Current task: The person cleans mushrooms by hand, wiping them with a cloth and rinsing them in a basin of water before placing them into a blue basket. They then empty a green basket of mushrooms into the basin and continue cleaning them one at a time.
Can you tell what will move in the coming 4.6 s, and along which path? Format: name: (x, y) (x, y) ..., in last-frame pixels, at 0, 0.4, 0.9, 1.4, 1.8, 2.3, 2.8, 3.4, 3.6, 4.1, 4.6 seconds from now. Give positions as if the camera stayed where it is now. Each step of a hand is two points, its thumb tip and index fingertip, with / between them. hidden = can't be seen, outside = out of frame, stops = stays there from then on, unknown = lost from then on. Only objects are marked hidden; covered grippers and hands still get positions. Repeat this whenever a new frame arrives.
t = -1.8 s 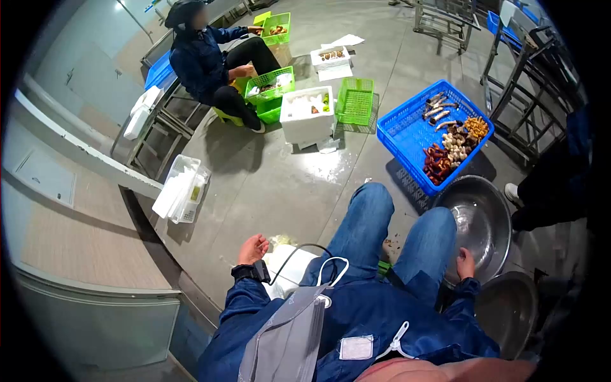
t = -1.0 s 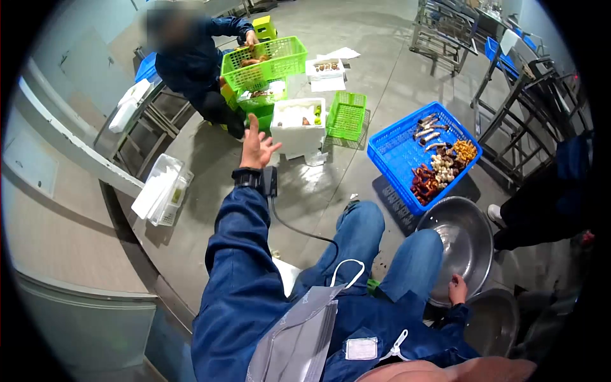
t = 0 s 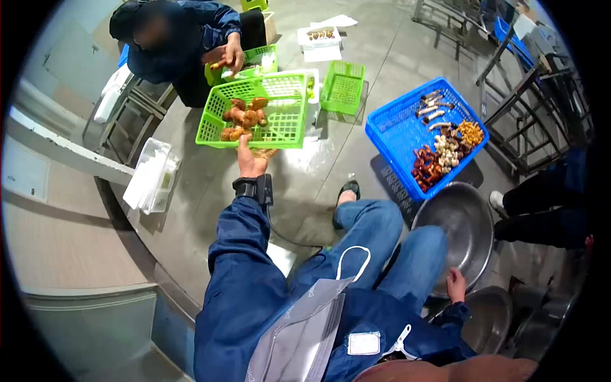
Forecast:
green plastic basket: (253, 112) (293, 160) (360, 260) outside outside outside outside (450, 210) (343, 151) (248, 137) (256, 131)
left hand: (248, 135)/(256, 130) (259, 184)/(268, 168) (284, 245)/(317, 233) (433, 356)/(431, 345) (421, 267)/(434, 249) (377, 191)/(392, 184) (409, 245)/(418, 235) (398, 240)/(409, 209) (296, 186)/(308, 183) (236, 158)/(243, 156) (242, 151)/(247, 150)
right hand: (449, 277)/(451, 269) (464, 265)/(469, 253) outside/(464, 344) outside outside outside unknown

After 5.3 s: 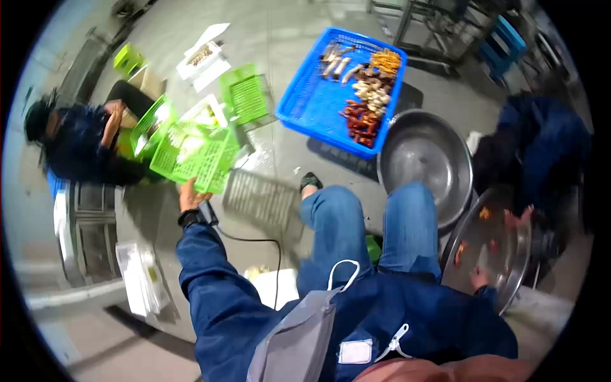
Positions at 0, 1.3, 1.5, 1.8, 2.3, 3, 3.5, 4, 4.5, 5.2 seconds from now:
green plastic basket: (194, 156) (199, 119) stops
white cloth: (480, 263) (480, 263) (480, 263) (478, 270) (444, 302) (461, 294) (490, 300) (494, 329) (493, 293) (460, 285)
left hand: (192, 181)/(194, 181) (240, 179)/(243, 173) (239, 180)/(235, 163) (283, 160)/(286, 144) (392, 189)/(394, 190) (488, 162)/(486, 163) (512, 225)/(514, 223) (519, 239)/(521, 236) (498, 222)/(502, 216) (504, 269)/(502, 268)
right hand: (470, 273)/(478, 264) (464, 287)/(474, 283) (467, 268)/(474, 266) (465, 272)/(463, 270) (445, 305)/(446, 302) (469, 299)/(469, 297) (498, 309)/(498, 306) (502, 340)/(504, 335) (503, 305)/(501, 301) (457, 283)/(460, 284)

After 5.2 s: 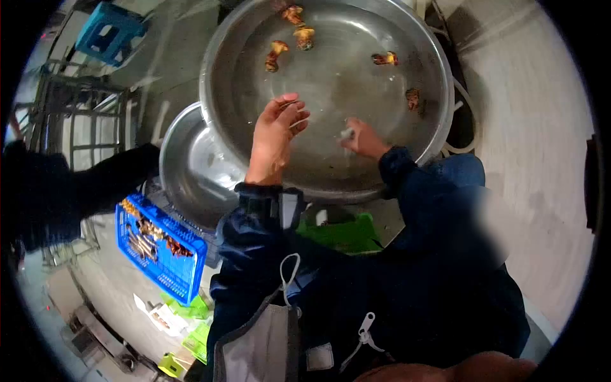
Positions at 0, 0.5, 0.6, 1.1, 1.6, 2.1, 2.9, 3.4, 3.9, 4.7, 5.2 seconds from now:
white cloth: (346, 136) (393, 118) (370, 129) (357, 149) (350, 122) (328, 139) (327, 144) (334, 132) (345, 144) (351, 139) (337, 135)
thick orange-brown mushroom: (412, 98) (399, 112) (361, 127) (338, 164) (347, 160) (319, 142) (324, 158) (333, 149) (330, 156) (313, 140) (335, 156)
left hand: (293, 102)/(296, 98) (306, 97)/(310, 95) (304, 111)/(307, 109) (323, 139)/(341, 143) (338, 144)/(349, 140) (331, 148)/(323, 136) (336, 150)/(329, 131) (335, 151)/(334, 137) (330, 158)/(325, 139) (330, 143)/(311, 126) (334, 154)/(329, 140)
right hand: (341, 140)/(347, 129) (393, 115)/(399, 109) (370, 129)/(370, 124) (366, 135)/(358, 127) (348, 118)/(346, 115) (328, 137)/(323, 133) (340, 138)/(330, 136) (340, 130)/(328, 129) (341, 123)/(330, 122) (348, 137)/(345, 131) (335, 133)/(326, 129)

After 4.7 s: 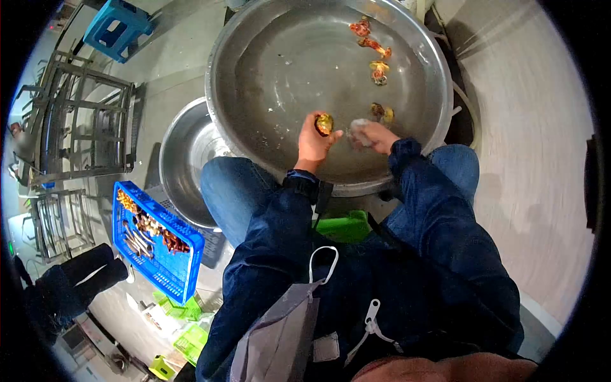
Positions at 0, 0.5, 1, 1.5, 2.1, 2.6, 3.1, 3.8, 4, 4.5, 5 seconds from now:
white cloth: (358, 133) (348, 121) (345, 124) (360, 135) (336, 121) (352, 138) (325, 123) (324, 127) (321, 122) (339, 113) (344, 110)
thick orange-brown mushroom: (325, 124) (346, 137) (341, 136) (325, 122) (335, 135) (322, 128) (329, 138) (316, 128) (328, 144) (333, 132) (329, 127)
left hand: (339, 131)/(321, 115) (344, 141)/(340, 127) (335, 138)/(334, 125) (340, 130)/(320, 117) (345, 140)/(336, 123) (309, 114)/(320, 118) (321, 119)/(331, 118) (305, 112)/(321, 114) (316, 112)/(338, 110) (332, 117)/(342, 118) (318, 118)/(333, 116)
right hand: (354, 130)/(351, 126) (346, 119)/(337, 116) (342, 122)/(335, 120) (349, 128)/(348, 132) (339, 123)/(333, 125) (347, 128)/(346, 125) (330, 127)/(324, 112) (326, 128)/(316, 120) (327, 121)/(320, 112) (344, 104)/(334, 104) (342, 102)/(338, 102)

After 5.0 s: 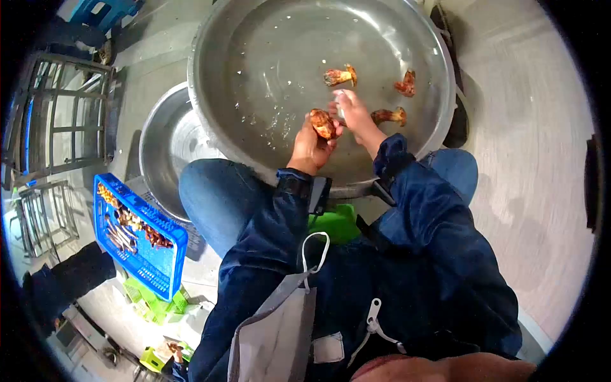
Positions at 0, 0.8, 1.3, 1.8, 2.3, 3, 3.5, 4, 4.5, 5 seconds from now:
white cloth: (340, 105) (342, 107) (339, 106) (343, 131) (330, 110) (349, 134) (345, 151) (356, 130) (379, 113) (339, 121)
thick orange-brown mushroom: (323, 123) (317, 107) (320, 105) (300, 121) (321, 130) (277, 92) (203, 180) hidden hidden hidden
dark reddish-brown mushroom: (397, 127) (397, 127) (397, 127) (397, 127) (397, 127) (397, 127) (311, 156) (335, 145) (324, 142) (347, 159)
left hand: (312, 113)/(328, 111) (296, 105)/(315, 97) (310, 105)/(328, 98) (289, 110)/(302, 108) (315, 115)/(327, 118) (255, 70)/(281, 76) (205, 173)/(203, 176) (177, 110)/(194, 90) (318, 120)/(319, 126) (353, 134)/(353, 128)
right hand: (339, 97)/(334, 95) (350, 111)/(349, 104) (337, 114)/(339, 104) (335, 142)/(335, 136) (323, 98)/(325, 105) (343, 133)/(347, 126) (330, 156)/(341, 153) (339, 130)/(343, 133) (360, 120)/(367, 102) (342, 113)/(340, 110)

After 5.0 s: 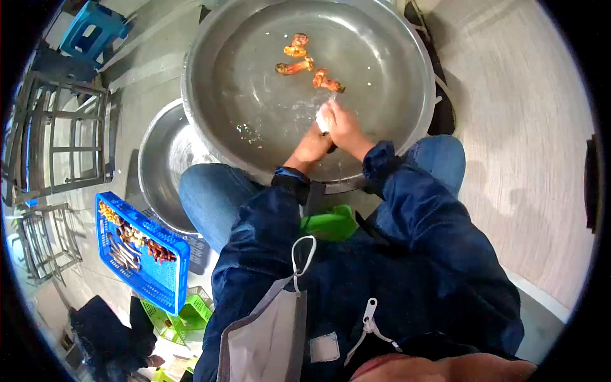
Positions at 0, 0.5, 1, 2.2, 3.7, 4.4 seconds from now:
white cloth: (324, 118) (343, 103) (348, 111) (318, 106) (329, 128) (326, 117)
dark reddish-brown mushroom: (329, 143) (357, 120) (337, 95) (341, 107) (345, 125) (302, 103)
left hand: (338, 130)/(338, 125) (337, 134)/(325, 117) (336, 130)/(325, 117) (323, 127)/(321, 113) (324, 134)/(325, 120) (317, 134)/(305, 119)
right hand: (325, 110)/(323, 109) (336, 98)/(332, 100) (348, 96)/(346, 95) (324, 101)/(319, 104) (329, 113)/(322, 111) (323, 119)/(321, 118)

